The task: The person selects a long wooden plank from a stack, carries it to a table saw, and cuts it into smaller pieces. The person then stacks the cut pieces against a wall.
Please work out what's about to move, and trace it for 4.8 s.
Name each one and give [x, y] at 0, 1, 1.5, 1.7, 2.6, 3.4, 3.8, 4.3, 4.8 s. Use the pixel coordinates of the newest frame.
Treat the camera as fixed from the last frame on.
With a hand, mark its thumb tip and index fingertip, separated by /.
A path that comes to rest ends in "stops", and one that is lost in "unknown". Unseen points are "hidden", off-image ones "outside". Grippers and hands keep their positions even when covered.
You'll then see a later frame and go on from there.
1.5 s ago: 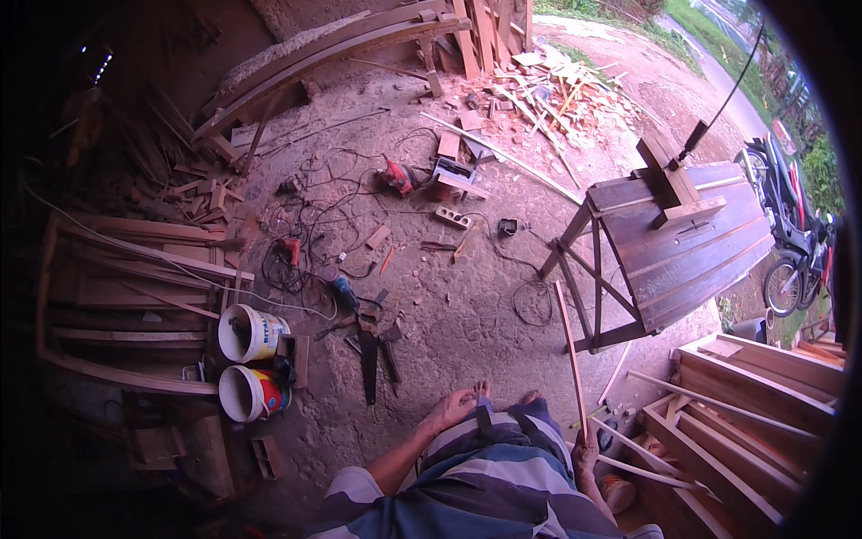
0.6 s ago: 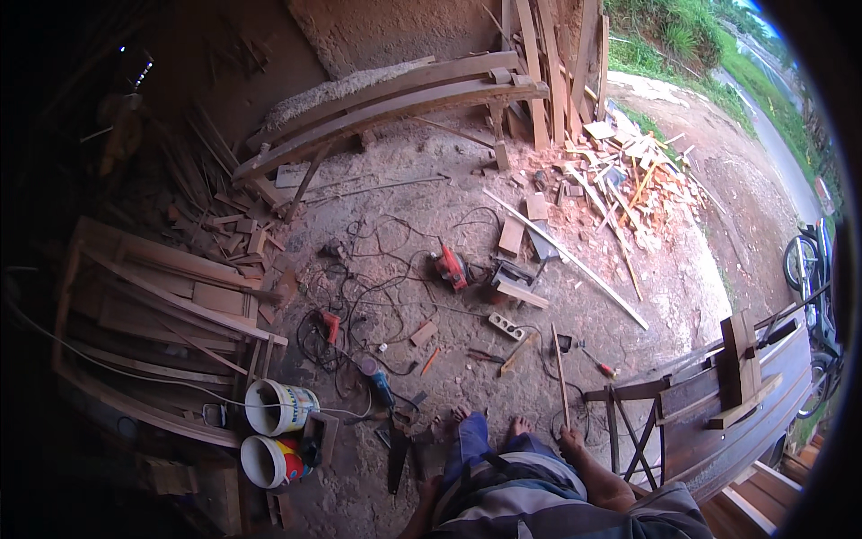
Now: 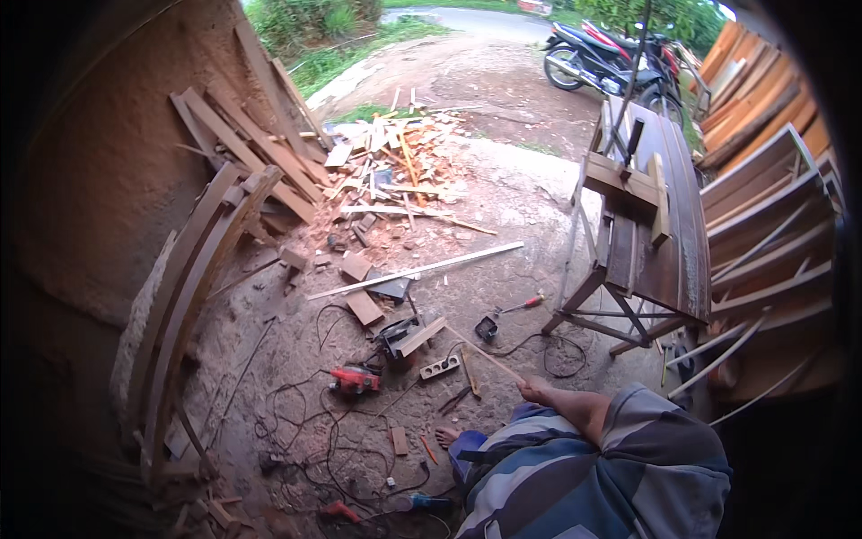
short wooden push stick: [490, 358] [633, 417] [644, 449] [665, 456] [737, 424] [798, 368] [792, 363] [811, 374] [802, 351]
long pale wooden plank: [770, 389] [770, 389] [770, 389] [770, 389] [770, 389] [778, 382] [780, 381] [815, 378] [799, 339]
left hand: [458, 491]/[463, 491] [530, 424]/[524, 428] [554, 424]/[546, 427] [577, 424]/[567, 425] [688, 409]/[678, 408] [746, 376]/[739, 375] [752, 375]/[744, 374] [751, 383]/[744, 378] [778, 436]/[783, 415]
right hand: [517, 386]/[523, 389] [629, 441]/[624, 443] [632, 464]/[628, 464] [654, 469]/[650, 470] [724, 436]/[725, 438] [789, 375]/[791, 377] [787, 373]/[787, 376] [805, 383]/[803, 389] [803, 375]/[813, 363]

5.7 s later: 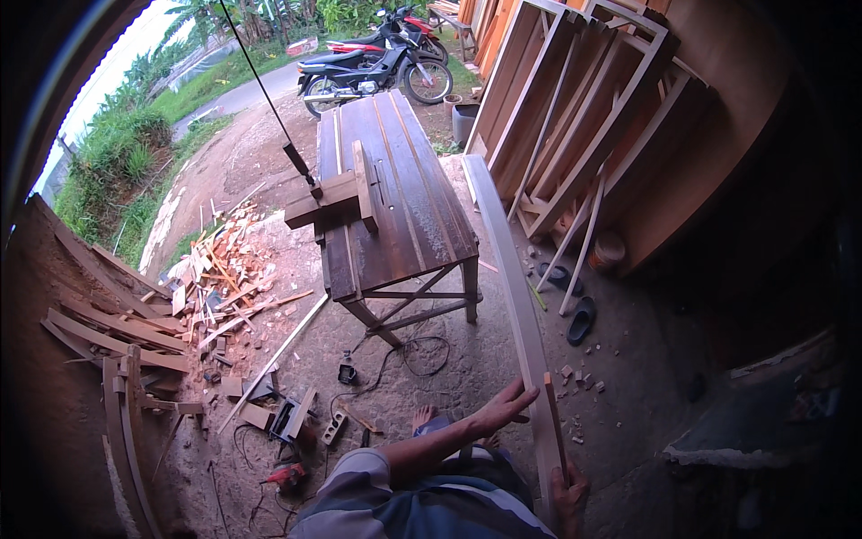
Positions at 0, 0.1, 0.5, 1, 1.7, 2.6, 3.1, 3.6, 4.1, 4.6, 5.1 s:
short wooden push stick: [558, 434] [531, 443] [450, 459] [455, 454] [457, 459] [441, 443] [436, 432] [432, 417] [422, 389] [410, 353] [402, 318]
long pale wooden plank: [531, 357] [508, 364] [433, 352] [425, 347] [425, 346] [419, 338] [418, 335] [416, 326] [412, 311] [407, 292] [403, 273]
left hand: [529, 390]/[527, 372] [471, 348]/[461, 329] [414, 278]/[411, 252] [404, 271]/[407, 247] [407, 270]/[410, 248] [403, 265]/[406, 245] stops
right hand: [556, 472]/[563, 454] [532, 478]/[542, 459] [460, 486]/[475, 470] [454, 486]/[468, 468] [459, 486]/[472, 469] [453, 474]/[466, 452] [449, 462]/[462, 441] [445, 447]/[457, 425] [436, 424]/[449, 403] [427, 391]/[438, 370] [419, 356]/[431, 340]

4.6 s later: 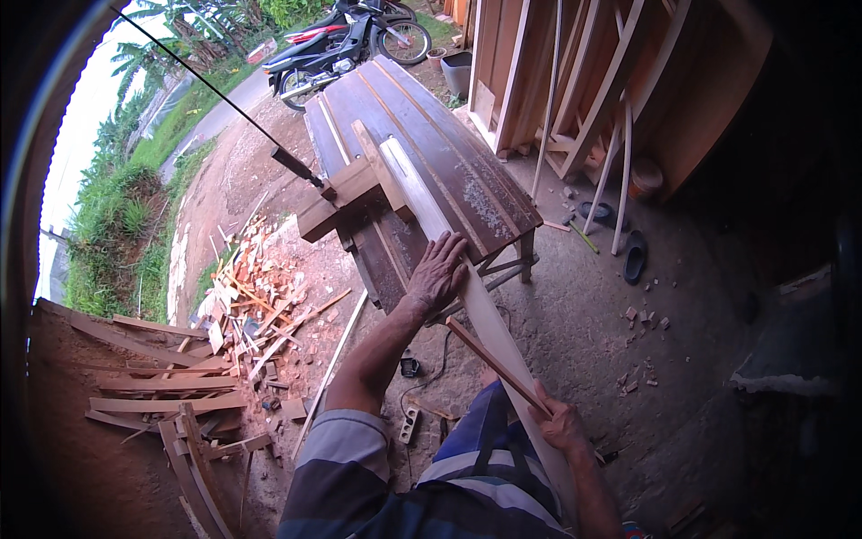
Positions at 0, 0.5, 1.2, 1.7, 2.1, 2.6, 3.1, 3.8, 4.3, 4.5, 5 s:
short wooden push stick: [501, 371] [482, 332] [452, 271] [452, 259] [557, 442] [536, 424] [505, 370] [462, 288] [445, 251] [452, 252] [472, 279]
long pale wooden plank: [467, 286] [455, 262] [437, 230] [437, 218] [438, 225] [430, 213] [419, 194] [406, 169] [405, 164] [404, 159] [395, 156]
right hand: [531, 410]/[536, 381] [514, 373]/[521, 348] [482, 313]/[489, 289] [484, 307]/[490, 282] [563, 474]/[569, 448] [556, 457]/[561, 430] [534, 411]/[536, 378] [494, 334]/[496, 304] [469, 289]/[472, 260] [475, 293]/[478, 268] [492, 325]/[494, 304]

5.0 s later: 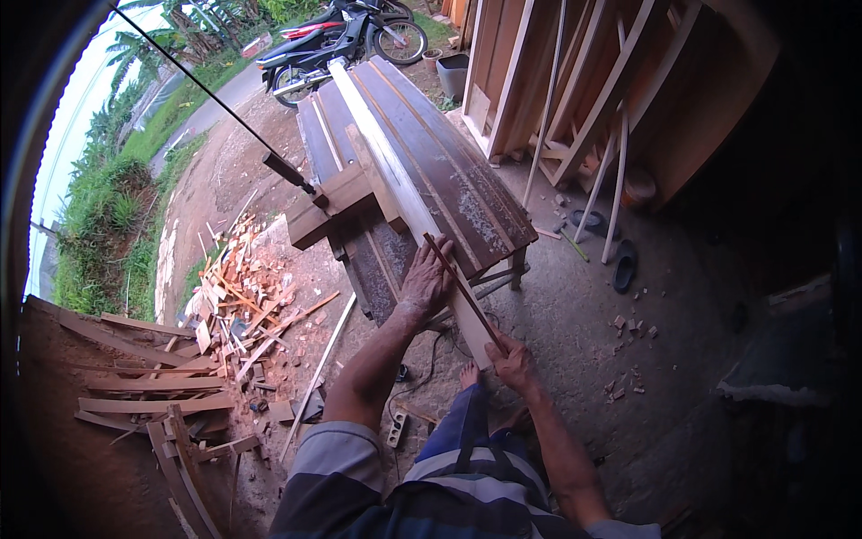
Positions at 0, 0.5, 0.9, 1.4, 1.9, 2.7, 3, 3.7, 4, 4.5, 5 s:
short wooden push stick: [467, 295] [438, 248] [433, 235] [499, 379] [476, 363] [469, 339] [459, 316] [448, 294] [443, 292] [435, 274] [436, 266]
long pale wooden plank: [392, 166] [381, 150] [380, 144] [389, 167] [381, 172] [375, 157] [372, 148] [365, 133] [364, 134] [357, 119] [359, 112]
left hand: [451, 267]/[447, 242] [450, 268]/[447, 242] [441, 253]/[438, 228] [438, 259]/[436, 236] [435, 260]/[434, 236] [426, 250]/[427, 227] [421, 248]/[423, 225] [408, 245]/[419, 218] [405, 245]/[417, 217] [398, 236]/[413, 207] [398, 229]/[411, 207]
right hand: [487, 342]/[488, 320] [460, 296]/[462, 273] [453, 277]/[462, 251] [519, 448]/[529, 406] [498, 423]/[499, 391] [489, 391]/[488, 358] [482, 367]/[479, 336] [471, 355]/[471, 314] [467, 344]/[466, 308] [458, 334]/[457, 290] [454, 321]/[456, 282]

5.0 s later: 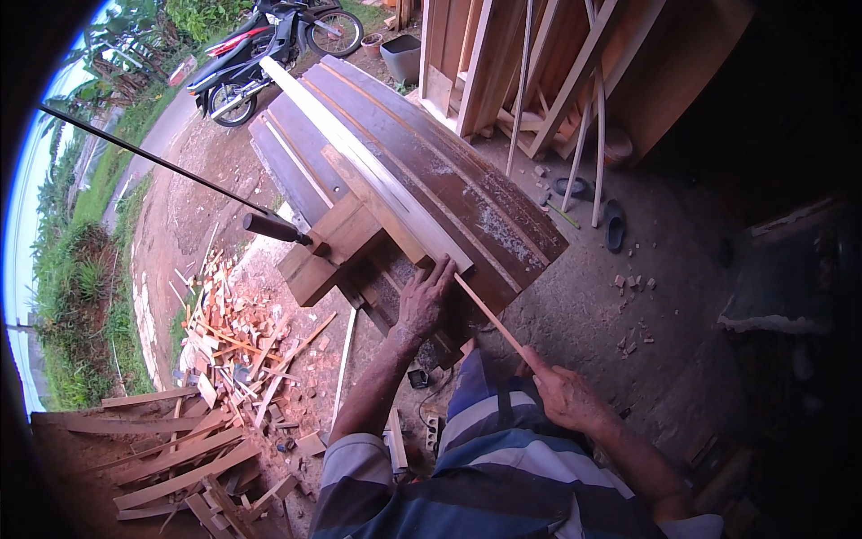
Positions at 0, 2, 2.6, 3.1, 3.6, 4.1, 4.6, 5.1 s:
short wooden push stick: [505, 331] [485, 309] [465, 271] [458, 269] [448, 257] [495, 278] [540, 283] [569, 304]
long pale wooden plank: [358, 154] [341, 143] [331, 127] [332, 122] [327, 117] [327, 123] [321, 117] [313, 111]
left hand: [439, 288]/[450, 261] [353, 152]/[348, 160] [360, 146]/[339, 147] [359, 146]/[340, 143] [352, 140]/[336, 139] [349, 134]/[332, 134] [341, 125]/[325, 126] [329, 117]/[316, 118]
right hand: [540, 385]/[531, 345] [525, 367]/[513, 320] [506, 322]/[491, 283] [498, 321]/[484, 278] [489, 312]/[476, 268] [519, 338]/[519, 299] [550, 337]/[558, 311] [569, 336]/[582, 318]

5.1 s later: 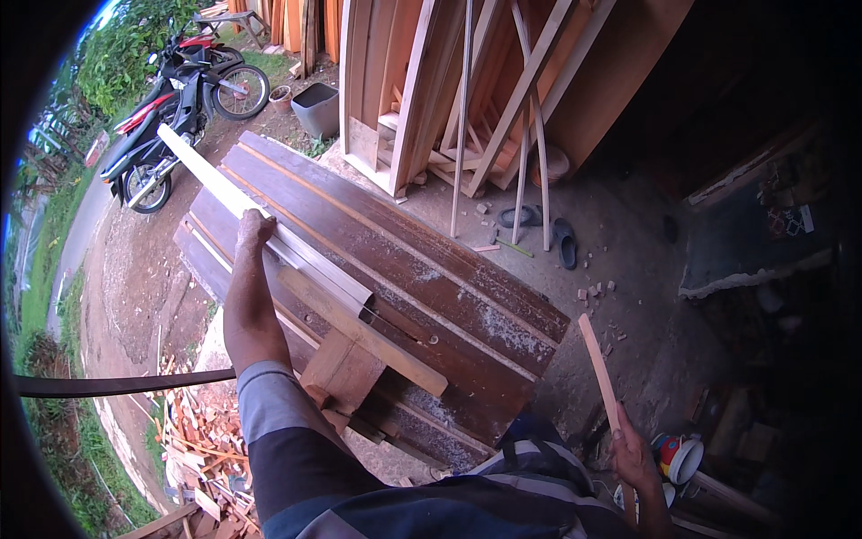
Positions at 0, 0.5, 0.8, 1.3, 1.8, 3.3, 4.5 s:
short wooden push stick: [609, 402] [616, 386] [628, 386] [648, 389] [686, 348] [783, 348] [786, 345]
long pale wooden plank: [252, 213] [235, 202] [240, 203] [227, 201] [219, 253] [763, 382] [755, 384]
left hand: [275, 219]/[258, 221] [253, 205]/[240, 204] [273, 211]/[244, 207] [242, 190]/[244, 192] [230, 234]/[234, 220] [690, 494]/[685, 490] [674, 498]/[675, 506]
right hand: [618, 433]/[621, 408] [623, 413]/[627, 387] [636, 414]/[638, 388] [655, 412]/[656, 385] [691, 364]/[689, 338] [771, 377]/[766, 373] [775, 374]/[764, 371]

